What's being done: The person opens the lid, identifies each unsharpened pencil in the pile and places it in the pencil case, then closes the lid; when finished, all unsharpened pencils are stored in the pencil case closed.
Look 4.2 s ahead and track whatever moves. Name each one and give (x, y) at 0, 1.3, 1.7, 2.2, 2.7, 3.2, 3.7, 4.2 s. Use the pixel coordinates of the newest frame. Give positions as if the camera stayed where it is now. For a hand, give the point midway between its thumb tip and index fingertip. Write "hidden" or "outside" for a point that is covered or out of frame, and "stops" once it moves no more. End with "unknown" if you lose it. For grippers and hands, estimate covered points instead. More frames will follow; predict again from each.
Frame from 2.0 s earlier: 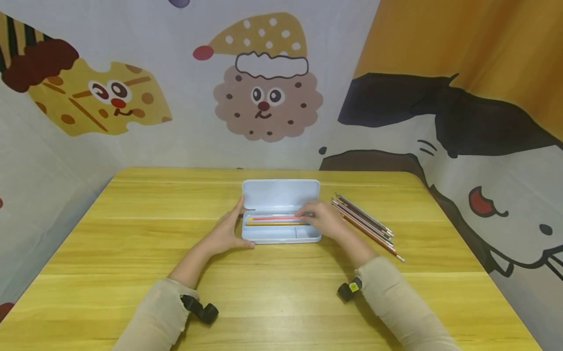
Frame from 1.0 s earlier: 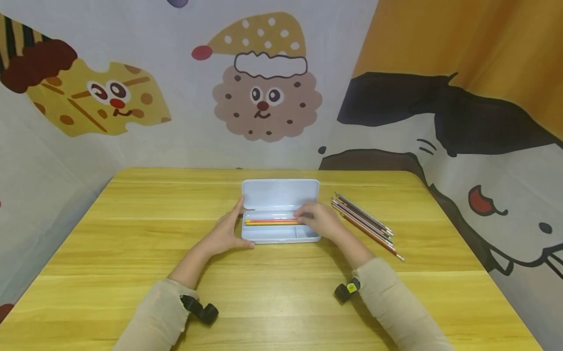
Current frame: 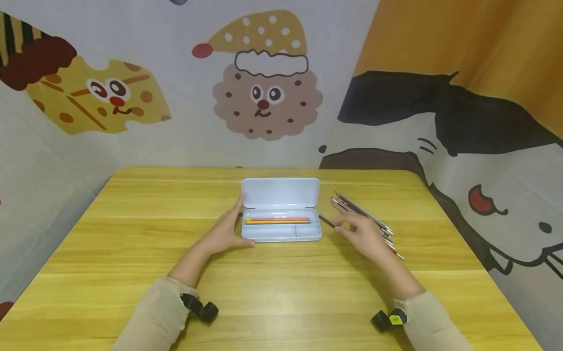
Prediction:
cream white pencil: hidden hidden hidden hidden (363, 218) (368, 219) (366, 217) (347, 219)
right hand: (336, 227) (393, 240) (395, 243) (392, 246) (394, 244) (401, 239) (401, 233) (383, 230)

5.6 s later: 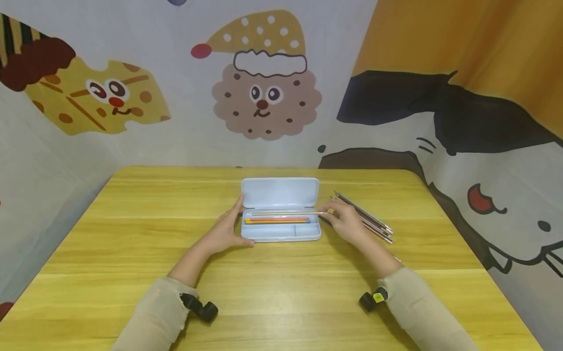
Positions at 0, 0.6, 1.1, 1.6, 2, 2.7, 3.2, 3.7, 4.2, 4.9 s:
right hand: (323, 214) (313, 213) (310, 215) (311, 215) (324, 218) (365, 225) (385, 235) (387, 238) (386, 241) (393, 235)

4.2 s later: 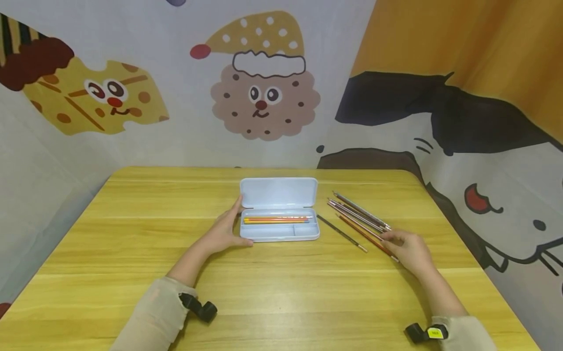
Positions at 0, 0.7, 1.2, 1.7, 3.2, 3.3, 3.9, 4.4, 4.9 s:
red and white striped pencil: (359, 219) (360, 220) (357, 216) (334, 216) (289, 213) (287, 213) (280, 213) stops
right hand: (384, 240) (391, 234) (386, 229) (365, 225) (318, 214) (317, 213) (310, 212) (308, 213) (324, 217)

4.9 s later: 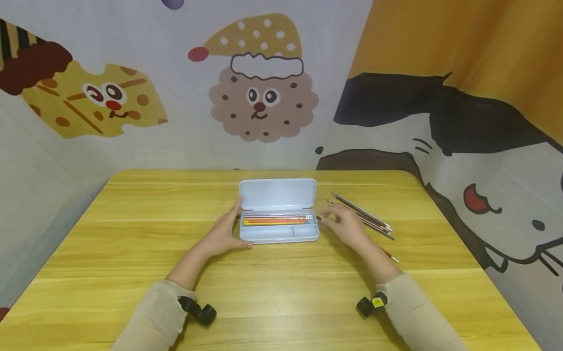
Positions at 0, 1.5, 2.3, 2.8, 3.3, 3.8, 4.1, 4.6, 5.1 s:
black and white striped pencil: (364, 222) (364, 222) (360, 220) (361, 221) (352, 219) (330, 219) (317, 221) (292, 221) (284, 220)
right hand: (323, 218) (389, 234) (388, 236) (391, 235) (383, 231) (360, 229) (346, 228) (326, 224) (315, 221)

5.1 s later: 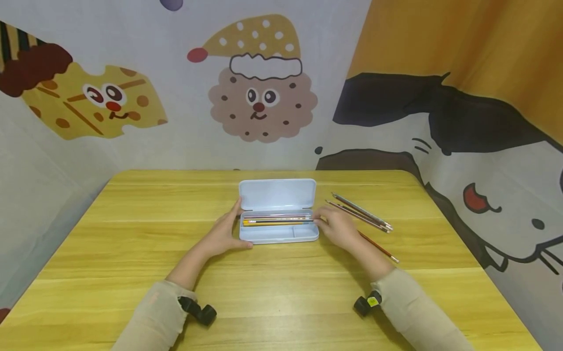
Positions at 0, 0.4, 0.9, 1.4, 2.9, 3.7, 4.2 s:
right hand: (315, 221) (309, 220) (307, 221) (306, 221) (301, 180) (303, 192) (306, 201)

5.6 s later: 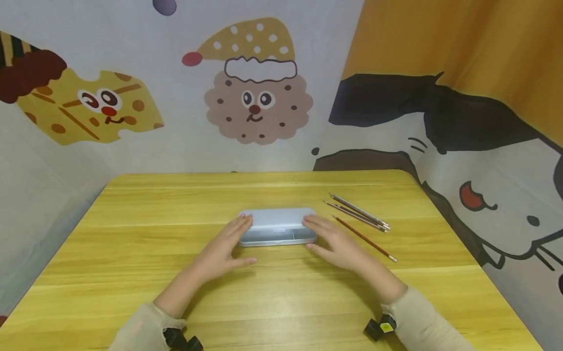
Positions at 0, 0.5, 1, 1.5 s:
right hand: (306, 235) (304, 244) stops

